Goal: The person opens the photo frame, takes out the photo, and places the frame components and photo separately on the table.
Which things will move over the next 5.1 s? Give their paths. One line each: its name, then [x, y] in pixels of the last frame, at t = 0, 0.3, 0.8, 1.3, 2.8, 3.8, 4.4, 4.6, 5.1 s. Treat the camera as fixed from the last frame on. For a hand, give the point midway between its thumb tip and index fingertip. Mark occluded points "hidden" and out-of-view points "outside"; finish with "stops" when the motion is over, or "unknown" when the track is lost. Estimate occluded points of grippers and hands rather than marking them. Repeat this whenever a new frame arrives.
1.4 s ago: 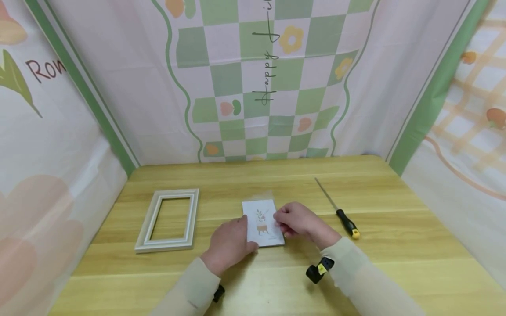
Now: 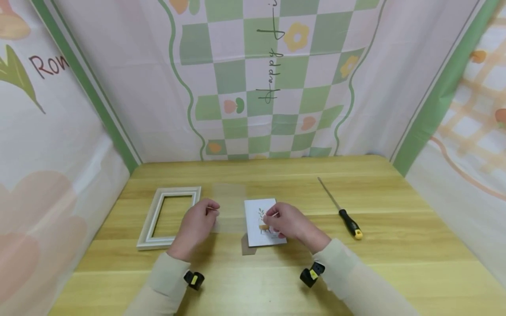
clear glass pane: [229, 208] [220, 208] [220, 210] [220, 212] [221, 212] stops
left hand: [228, 210] [220, 209] [221, 212] [220, 220] [234, 227] [260, 242] stops
right hand: [276, 219] [276, 222] [277, 223] [279, 223] [284, 222] [287, 225] stops

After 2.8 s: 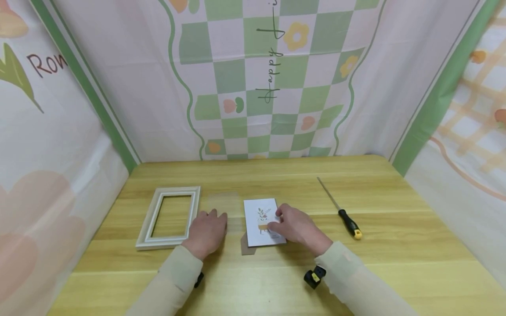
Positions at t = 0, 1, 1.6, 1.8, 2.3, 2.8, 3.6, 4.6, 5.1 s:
white photo with plant illustration: [264, 222] [264, 222] [264, 222] [265, 221] [264, 221] [265, 221] [275, 219] [307, 219] [306, 220]
left hand: [233, 226] [260, 242] [262, 246] [261, 243] [262, 242] [268, 241] stops
right hand: [284, 221] [286, 224] [285, 227] [285, 227] [285, 228] [287, 227] [297, 220] [330, 222] [330, 223]

